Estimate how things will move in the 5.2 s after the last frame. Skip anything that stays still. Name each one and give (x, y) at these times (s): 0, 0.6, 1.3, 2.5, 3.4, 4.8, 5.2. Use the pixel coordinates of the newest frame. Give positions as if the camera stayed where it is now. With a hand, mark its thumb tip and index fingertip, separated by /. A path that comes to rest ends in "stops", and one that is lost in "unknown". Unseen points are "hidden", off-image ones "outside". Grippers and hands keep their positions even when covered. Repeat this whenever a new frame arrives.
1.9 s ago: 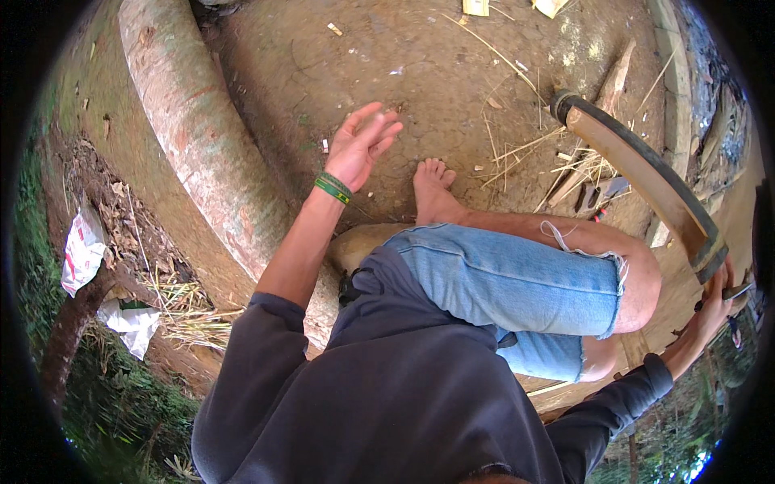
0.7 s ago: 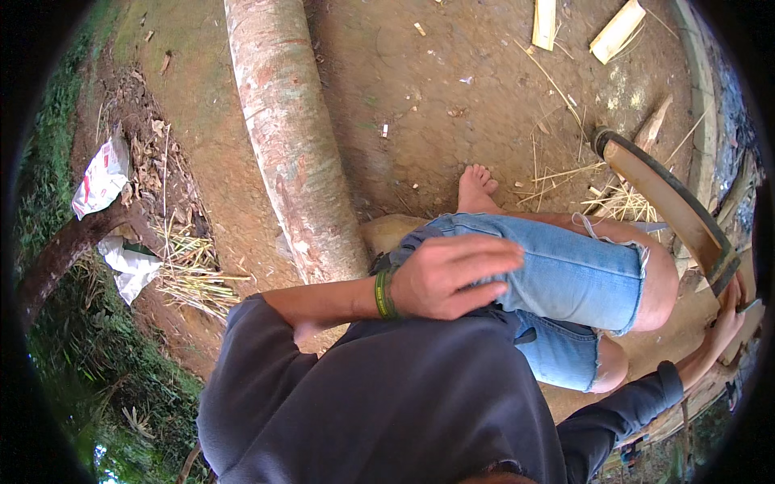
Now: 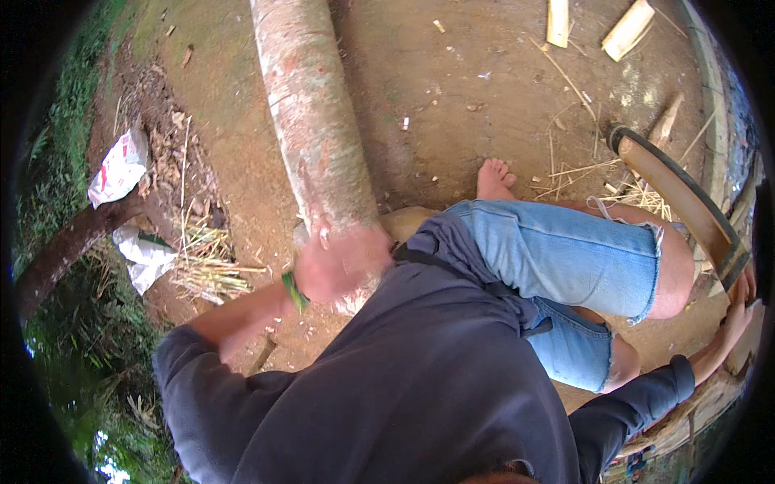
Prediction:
dark bamboo tube with a cut-out side: (688, 200) (684, 190) (706, 228) hidden (734, 271) (696, 250) (694, 251)
small knife with black handle: hidden hidden (739, 285) (717, 288) hidden hidden hidden
left hand: (361, 255)/(371, 218) (189, 92)/(188, 60) (697, 264)/(750, 184) unknown
right hand: (744, 278)/(745, 267) (745, 271)/(747, 260) (746, 267)/(737, 249) (729, 288)/(728, 272) (728, 250)/(729, 230) (712, 264)/(731, 272) (711, 269)/(729, 276)

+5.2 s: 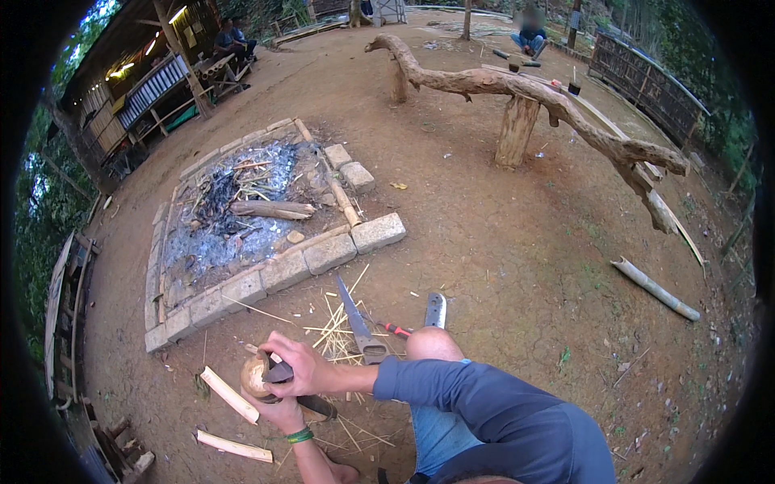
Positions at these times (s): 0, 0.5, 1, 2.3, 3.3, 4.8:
dark bamboo tube with a cut-out side: (288, 390) (297, 377) (300, 353) (325, 345) (291, 358) (236, 345)
small knife with black handle: hidden hidden hidden (333, 266) (345, 276) (343, 267)
left hand: (276, 375)/(247, 371) (313, 393)/(263, 395) (336, 412)/(293, 410) (328, 419)/(298, 406) (248, 422)/(241, 421) (156, 418)/(155, 419)
right hand: (272, 388)/(263, 347) (278, 371)/(277, 336) (305, 304)/(300, 284) (325, 273)/(334, 278) (333, 274)/(338, 278) (314, 268)/(321, 272)

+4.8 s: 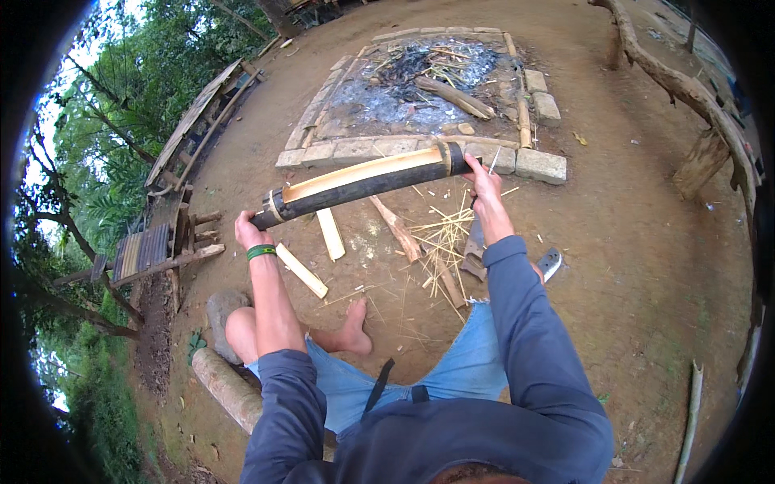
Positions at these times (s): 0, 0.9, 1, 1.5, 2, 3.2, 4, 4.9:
dark bamboo tube with a cut-out side: (361, 181) (364, 172) (366, 172) (369, 187) (406, 201) (369, 273) (377, 293) (370, 279)
hand saw with wooden handle: (473, 248) (473, 248) (473, 248) (473, 248) (473, 248) (473, 248) (473, 248) (455, 225)
small knife with black handle: (492, 167) (498, 167) (502, 167) (490, 169) hidden (526, 277) stops
left hand: (248, 210)/(246, 211) (273, 188)/(257, 181) (272, 187)/(258, 181) (271, 206)/(266, 203) (366, 274)/(375, 276) (278, 265)/(292, 257) (417, 291)/(402, 266) (409, 260)/(396, 240)
right hand: (466, 155)/(471, 164) (481, 161)/(488, 175) (481, 162)/(490, 174) (471, 161)/(474, 167) (393, 117)/(399, 114) (446, 271)/(458, 278) (452, 262)/(460, 257) (463, 236)/(470, 248)

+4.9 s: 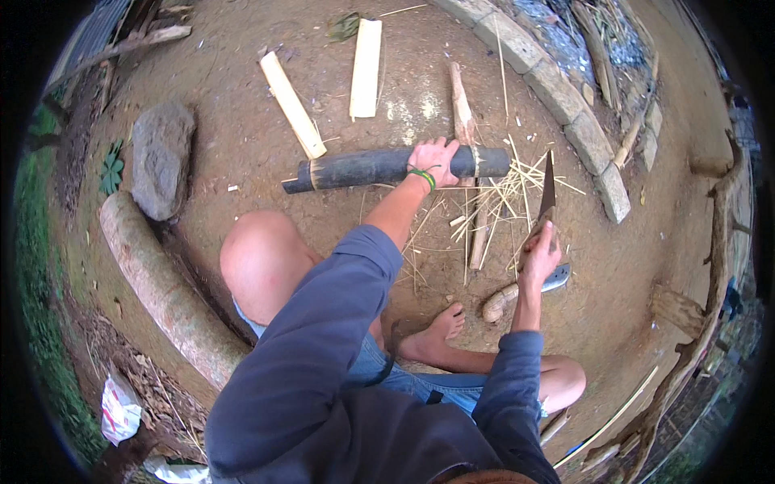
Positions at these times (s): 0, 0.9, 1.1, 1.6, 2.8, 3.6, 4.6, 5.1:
dark bamboo tube with a cut-out side: (394, 167) (395, 154) (398, 157) (401, 164) (404, 167) (403, 160) (407, 155) (410, 159)
hand saw with wooden handle: (545, 206) (542, 212) (541, 209) (503, 213) (491, 188) (489, 169) (496, 201) (493, 170)
right hand: (544, 225)/(537, 236) (560, 265)/(544, 274) (553, 266)/(540, 265) (506, 265)/(510, 261) (496, 252)/(491, 261) (494, 226)/(487, 230) (500, 235)/(497, 239) (498, 201)/(492, 213)

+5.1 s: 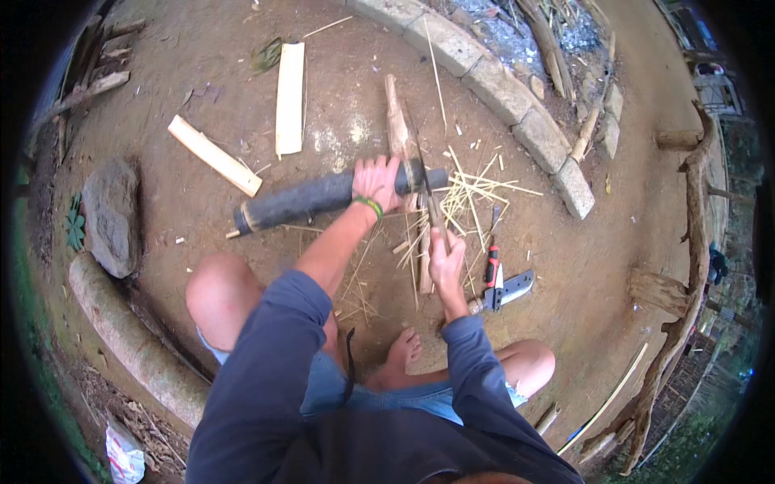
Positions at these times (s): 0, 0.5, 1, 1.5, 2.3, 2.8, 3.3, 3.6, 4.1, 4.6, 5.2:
hand saw with wooden handle: (427, 188) (428, 198) (429, 170) (437, 212) (423, 160) (426, 149) (437, 213) (427, 208) (434, 184) (429, 183) (450, 175)
left hand: (400, 196)/(396, 157) (401, 195)/(394, 159) (403, 192)/(398, 156) (403, 189)/(394, 158) (407, 181)/(398, 150) (406, 183)/(394, 148) (404, 185)/(393, 155) (407, 194)/(398, 159) stops
right hand: (433, 224)/(431, 236) (439, 252)/(436, 253) (437, 232)/(439, 233) (446, 267)/(450, 272) (445, 201)/(438, 216) (455, 203)/(450, 223) (457, 258)/(454, 277) (444, 244)/(442, 259) (444, 230)/(446, 238) (440, 229)/(437, 232) (436, 198)/(436, 203)

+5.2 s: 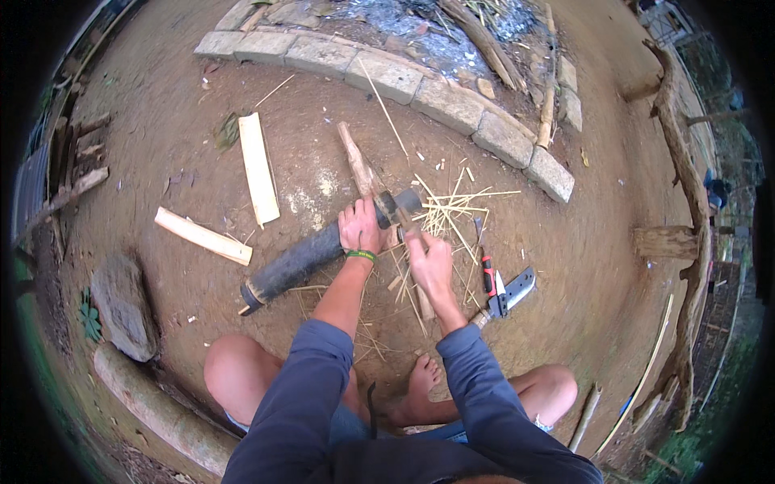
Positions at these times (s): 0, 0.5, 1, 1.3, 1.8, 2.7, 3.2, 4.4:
dark bamboo tube with a cut-out side: (325, 246) (329, 248) (309, 217) (261, 176) (261, 244) (350, 337) (347, 346) (345, 339)
hand saw with wooden handle: (400, 215) (500, 274) (569, 387) stops
machete with holes in the blade: (505, 298) (505, 298) (497, 300) (498, 295) (515, 292) (394, 344) (391, 356) (362, 345)
left hand: (390, 228)/(369, 197) (393, 228)/(373, 199) (348, 182)/(324, 148) (259, 114)/(230, 98) (283, 224)/(193, 185) (388, 351)/(325, 314) (393, 346)/(309, 330) (383, 345)/(303, 321)
right hand: (411, 231)/(415, 234) (459, 267)/(463, 267) (470, 330)/(494, 329) (455, 321)/(476, 322) (523, 292)/(513, 291) (393, 471)/(400, 426) (387, 477)/(399, 439) (377, 465)/(387, 434)

